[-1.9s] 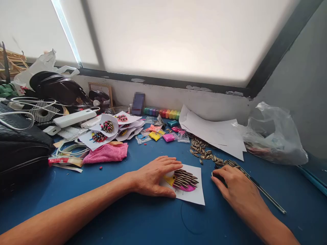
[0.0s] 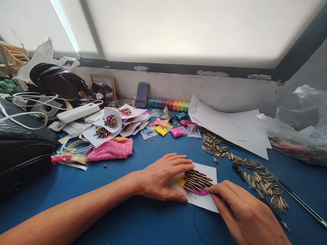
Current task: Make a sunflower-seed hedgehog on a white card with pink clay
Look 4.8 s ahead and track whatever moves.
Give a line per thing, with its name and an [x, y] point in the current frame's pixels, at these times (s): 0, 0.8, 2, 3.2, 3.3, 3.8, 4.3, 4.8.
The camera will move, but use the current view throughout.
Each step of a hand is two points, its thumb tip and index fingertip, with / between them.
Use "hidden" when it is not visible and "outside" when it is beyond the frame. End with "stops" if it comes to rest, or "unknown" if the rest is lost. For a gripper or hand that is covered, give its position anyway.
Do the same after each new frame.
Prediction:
striped sunflower seed: hidden hidden hidden hidden hidden [228, 155] [227, 171] [214, 198]
right hand: [215, 192]/[210, 198] [212, 194]/[209, 201] [230, 182]/[229, 192] [242, 165]/[237, 165] [238, 161]/[233, 160] [235, 156]/[231, 163] [232, 172]/[222, 171] [219, 198]/[213, 202]

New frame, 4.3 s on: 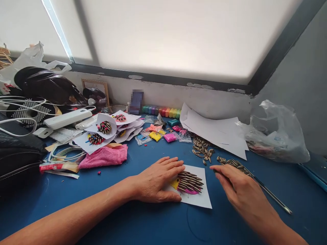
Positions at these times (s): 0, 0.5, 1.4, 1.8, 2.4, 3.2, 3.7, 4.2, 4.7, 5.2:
striped sunflower seed: [213, 171] [203, 195] [194, 190] [194, 190] [194, 190] hidden hidden hidden hidden hidden
striped sunflower seed: hidden hidden hidden hidden hidden hidden hidden hidden [208, 166] [216, 173]
right hand: [217, 171]/[210, 171] [208, 194]/[203, 199] [201, 190]/[197, 195] [202, 191]/[196, 195] [201, 191]/[200, 198] [216, 163]/[211, 160] [214, 162]/[210, 164] [216, 164]/[212, 165] [211, 165]/[211, 168] [220, 172]/[219, 176]

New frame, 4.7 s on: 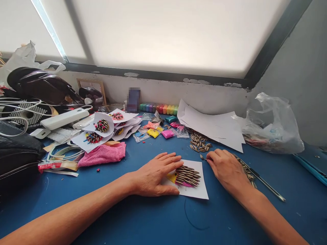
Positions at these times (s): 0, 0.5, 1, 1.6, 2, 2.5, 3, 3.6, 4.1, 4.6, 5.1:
striped sunflower seed: [205, 159] [213, 165] [213, 169] [186, 183] [183, 183] [183, 182] hidden hidden hidden hidden hidden
right hand: [208, 158]/[208, 161] [216, 164]/[216, 168] [216, 168]/[213, 171] [194, 182]/[188, 187] [192, 182]/[186, 185] [189, 181]/[186, 189] [200, 177]/[200, 185] [215, 171]/[210, 172] [217, 174]/[204, 166] stops

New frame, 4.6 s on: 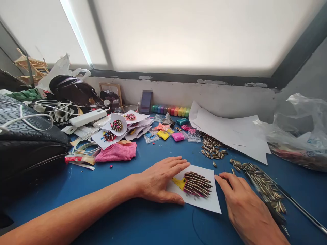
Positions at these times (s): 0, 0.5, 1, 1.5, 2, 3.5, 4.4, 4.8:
left hand: [185, 207]/[192, 165] [177, 160]/[186, 148] [170, 164]/[181, 160] [171, 165]/[171, 162] [171, 162]/[170, 164] [169, 144]/[168, 142] [169, 144]/[170, 144] [169, 143]/[170, 145]
right hand: [234, 190]/[214, 179] [234, 187]/[215, 176] [233, 174]/[218, 164] [214, 173]/[209, 169] [211, 173]/[212, 180] [218, 174]/[210, 167] [216, 174]/[209, 170] [217, 174]/[209, 172]

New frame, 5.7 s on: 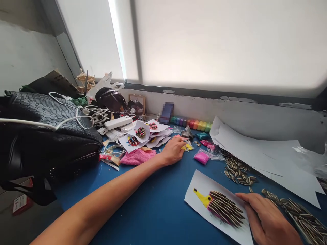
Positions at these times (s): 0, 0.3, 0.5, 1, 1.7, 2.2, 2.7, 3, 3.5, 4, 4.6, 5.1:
small plastic bag of black clay: [187, 134] [187, 134] [190, 135] [198, 152] [226, 215] [230, 200] [229, 202] [226, 200] [226, 210] [225, 200] [185, 172] [188, 173]
small piece of black clay: hidden hidden hidden hidden hidden hidden hidden hidden hidden hidden [254, 212] [245, 212]
left hand: [183, 148]/[186, 147] [193, 141]/[194, 137] [195, 138]/[193, 133] [200, 150]/[199, 139] [234, 207]/[235, 202] [222, 205]/[227, 194] [224, 206]/[224, 200] [223, 211]/[220, 200] [238, 218]/[225, 207] [233, 210]/[226, 200] [200, 165]/[199, 174] [193, 176]/[195, 176]
right hand: [247, 201]/[235, 196] [246, 201]/[235, 197] [245, 204]/[234, 197] [246, 200]/[239, 191] [233, 215]/[234, 227] [241, 209]/[236, 210] [237, 211]/[222, 203] [234, 213]/[216, 203] [232, 221]/[215, 210] [239, 214]/[235, 220] [253, 206]/[248, 208] [242, 214]/[241, 212]

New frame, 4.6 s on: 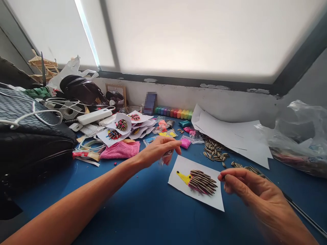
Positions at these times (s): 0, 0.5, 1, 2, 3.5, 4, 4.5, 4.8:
small plastic bag of black clay: [167, 156] [172, 157] [170, 158] [179, 204] [181, 194] [182, 199] [167, 177] [167, 175]
small piece of black clay: [223, 179] [217, 180] [214, 187] [218, 199] hidden [210, 191] [200, 199] [196, 194]
left hand: [180, 147]/[181, 156] [177, 160]/[179, 159] [176, 158]/[178, 158] [204, 208]/[227, 201] [211, 181]/[208, 190] [215, 188]/[208, 201] [178, 182]/[183, 166] [178, 182]/[183, 167]
right hand: [222, 174]/[219, 177] [214, 182]/[214, 181] [216, 191]/[213, 185] [214, 192]/[211, 176] unknown

